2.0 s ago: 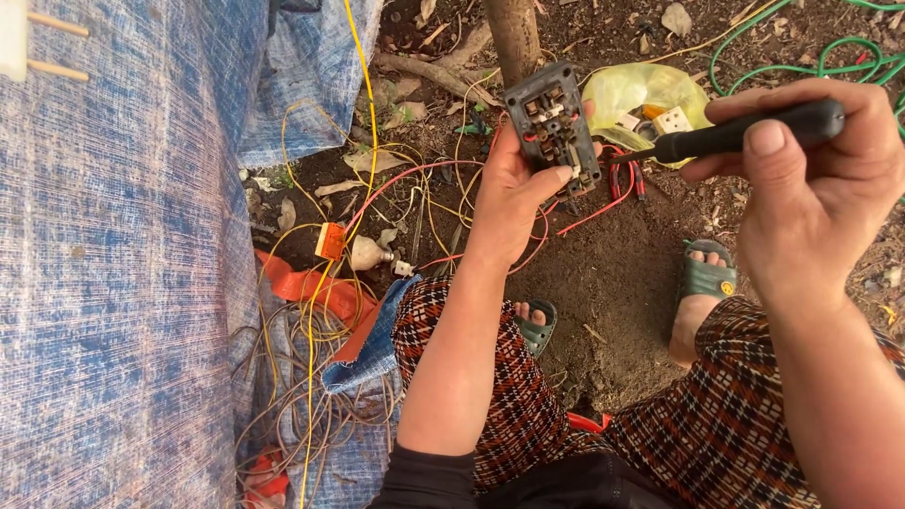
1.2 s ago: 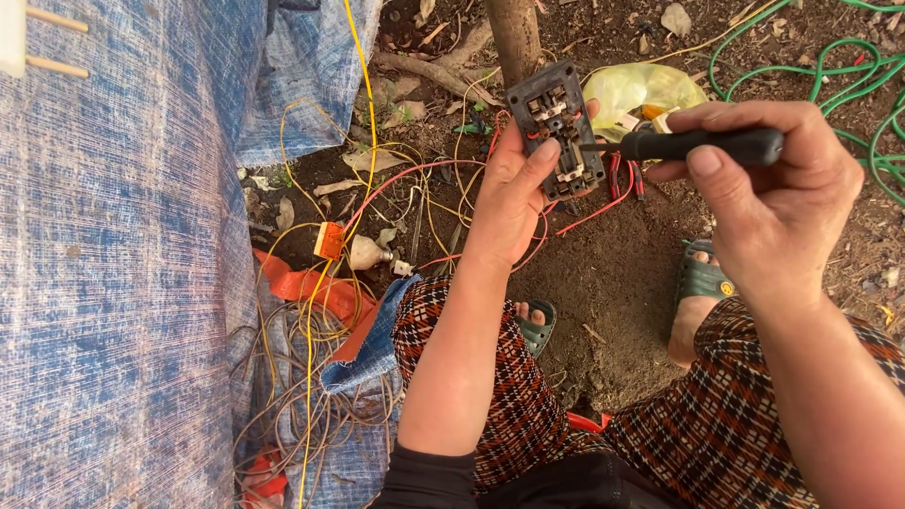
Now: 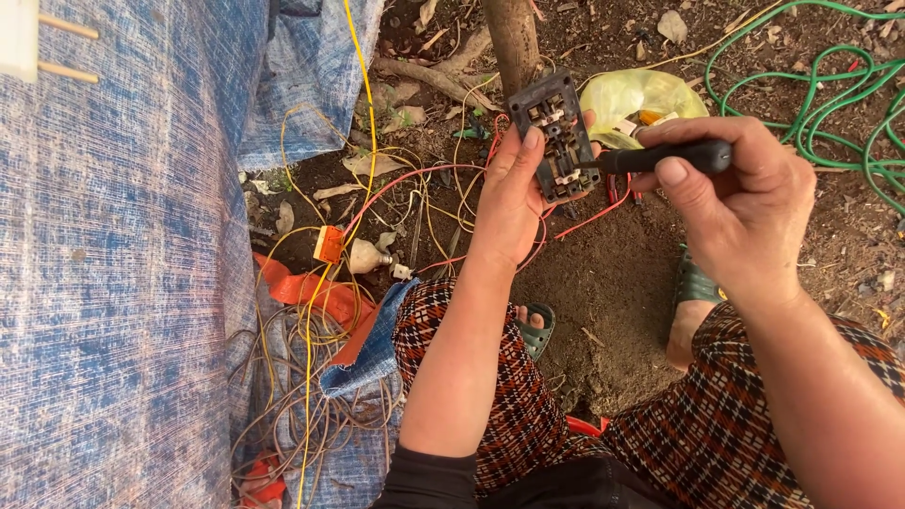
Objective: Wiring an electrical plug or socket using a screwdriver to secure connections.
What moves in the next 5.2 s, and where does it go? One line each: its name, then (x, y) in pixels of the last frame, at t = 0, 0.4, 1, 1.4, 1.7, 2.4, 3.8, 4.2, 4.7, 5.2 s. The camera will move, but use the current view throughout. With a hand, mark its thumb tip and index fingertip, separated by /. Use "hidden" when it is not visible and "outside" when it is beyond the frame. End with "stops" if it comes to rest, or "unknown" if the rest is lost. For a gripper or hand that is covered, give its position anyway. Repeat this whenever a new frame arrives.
black-handled screwdriver: (653, 160) (674, 143) (659, 149) (661, 150) (669, 154) (622, 177) (704, 136) (700, 137) (700, 138) (680, 156)
left hand: (535, 133)/(553, 102) (529, 130)/(544, 102) (539, 130)/(557, 107) (532, 130)/(558, 107) (525, 130)/(556, 106) (532, 129)/(560, 109) (554, 145)/(560, 116) (566, 155)/(570, 119) (570, 170)/(573, 115) (566, 163)/(565, 115)
right hand: (653, 167)/(666, 136) (669, 159)/(704, 124) (647, 167)/(686, 131) (654, 167)/(688, 134) (660, 173)/(701, 137) (602, 205)/(646, 169) (715, 128)/(746, 113) (722, 124)/(749, 111) (717, 139)/(739, 114) (686, 181)/(692, 138)

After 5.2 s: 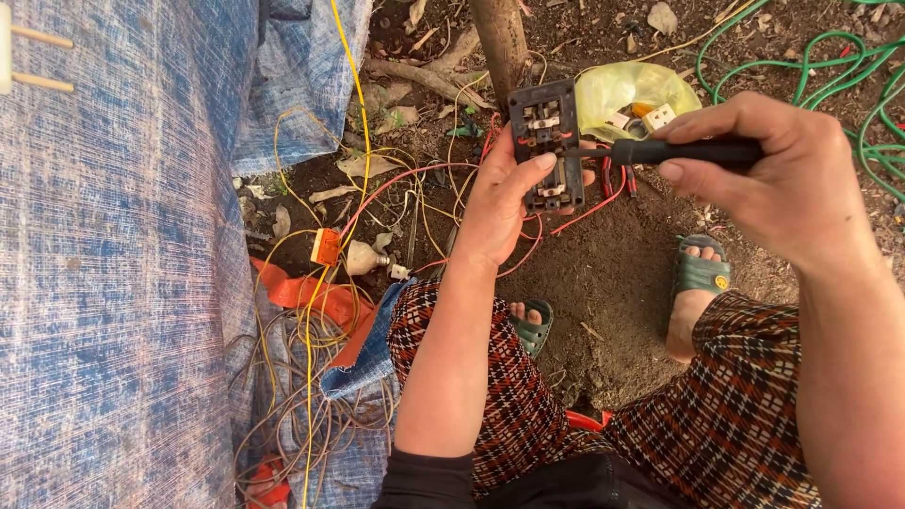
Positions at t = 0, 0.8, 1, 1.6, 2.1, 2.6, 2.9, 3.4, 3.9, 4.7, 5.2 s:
dark gray open electrical socket: (547, 146) (528, 131) (534, 132) (541, 133) (513, 126) (513, 124) (514, 125) (534, 127) (552, 133) (566, 144) (546, 134)
black-handled screwdriver: (665, 151) (659, 150) (659, 154) (661, 146) (653, 151) (630, 166) (644, 159) (683, 138) (674, 145) (650, 156) (657, 148)
left hand: (552, 162)/(550, 114) (550, 172)/(524, 101) (553, 178)/(535, 103) (552, 170)/(536, 104) (485, 126)/(501, 87) (486, 127)/(503, 92) (488, 127)/(505, 93) (541, 185)/(525, 93) (547, 195)/(543, 98) (544, 200)/(563, 128) (546, 184)/(540, 104)
right hand: (672, 176)/(676, 133) (672, 167)/(675, 132) (668, 170)/(671, 135) (669, 163)/(673, 125) (658, 171)/(665, 134) (637, 184)/(645, 146) (643, 173)/(672, 140) (686, 162)/(735, 120) (664, 147)/(702, 115) (639, 150)/(664, 138) (641, 155)/(684, 124)

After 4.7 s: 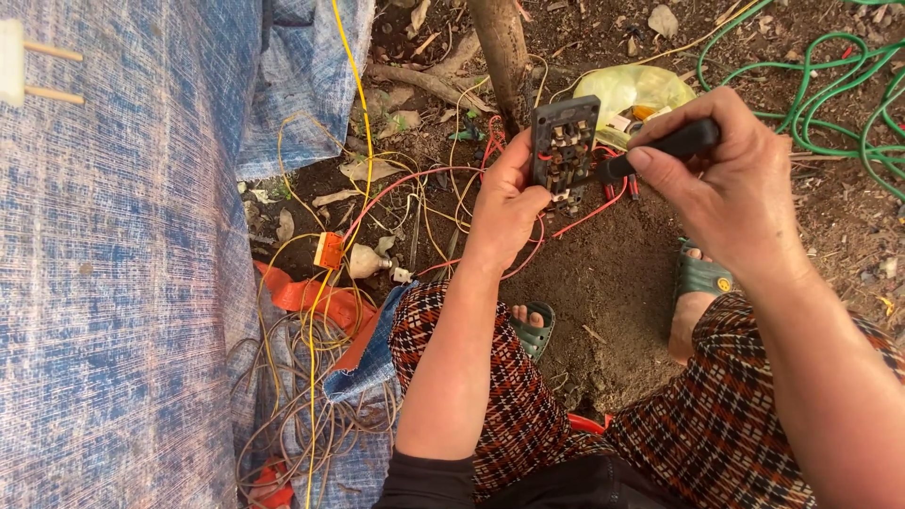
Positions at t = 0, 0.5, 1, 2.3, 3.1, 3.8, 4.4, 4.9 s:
dark gray open electrical socket: (564, 146) (544, 136) (534, 126) (537, 134) (536, 134) (537, 136) (528, 140) (538, 147)
black-handled screwdriver: (648, 157) (654, 149) (641, 161) (645, 154) (644, 158) (627, 167) (659, 147) (660, 142)
left hand: (543, 201)/(561, 130) (545, 186)/(539, 106) (524, 138)/(525, 99) (490, 135)/(528, 110) (490, 133)/(525, 110) (503, 133)/(528, 115) (519, 139)/(519, 104) (539, 155)/(537, 109)
right hand: (636, 151)/(661, 140) (639, 156)/(681, 126) (629, 179)/(669, 147) (640, 173)/(671, 134) (645, 176)/(669, 146) (629, 186)/(644, 158) (655, 144)/(683, 135) (670, 146)/(689, 126)

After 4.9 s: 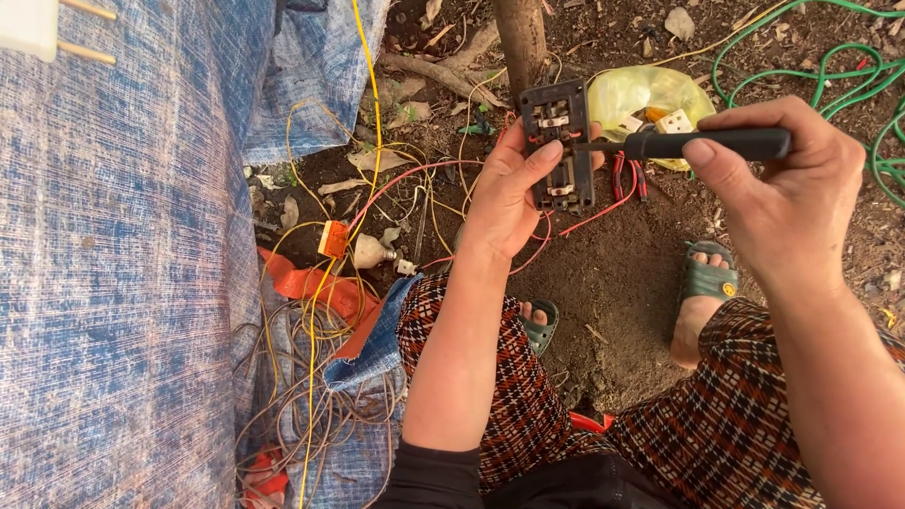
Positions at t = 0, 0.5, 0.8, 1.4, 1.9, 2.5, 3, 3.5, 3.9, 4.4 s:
dark gray open electrical socket: (557, 144) (563, 150) (565, 158) (556, 151) (538, 136) (550, 133) (552, 140) (556, 145) (563, 143) (565, 144)
black-handled screwdriver: (682, 144) (677, 151) (679, 153) (660, 160) (696, 145) (643, 163) (623, 177) (798, 70) (700, 133) (691, 141)
left hand: (558, 153)/(558, 106) (564, 154)/(567, 113) (564, 160)/(570, 121) (544, 137)/(560, 112) (510, 122)/(524, 87) (524, 128)/(544, 98) (540, 133)/(549, 102) (543, 137)/(555, 101) (556, 142)/(560, 108) (559, 141)/(564, 112)
right hand: (691, 148)/(713, 129) (684, 151)/(703, 138) (685, 159)/(699, 140) (667, 176)/(682, 145) (702, 155)/(730, 124) (639, 183)/(669, 150) (614, 187)/(644, 169) (810, 98)/(863, 64) (709, 137)/(740, 125) (696, 149)/(727, 132)

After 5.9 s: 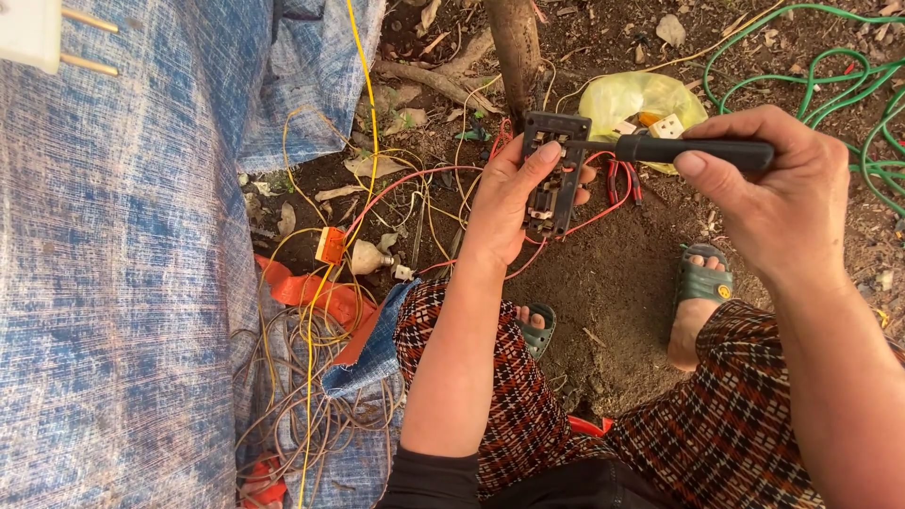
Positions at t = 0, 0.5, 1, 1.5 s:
dark gray open electrical socket: (553, 173) (548, 176) (546, 143) (547, 146)
black-handled screwdriver: (673, 150) (659, 171) (704, 139) (698, 162)
left hand: (554, 150)/(563, 140) (556, 153)/(559, 144) (562, 156)/(548, 111) (511, 127)/(543, 103)
right hand: (680, 161)/(699, 137) (661, 193)/(671, 151) (708, 152)/(742, 127) (707, 179)/(748, 167)

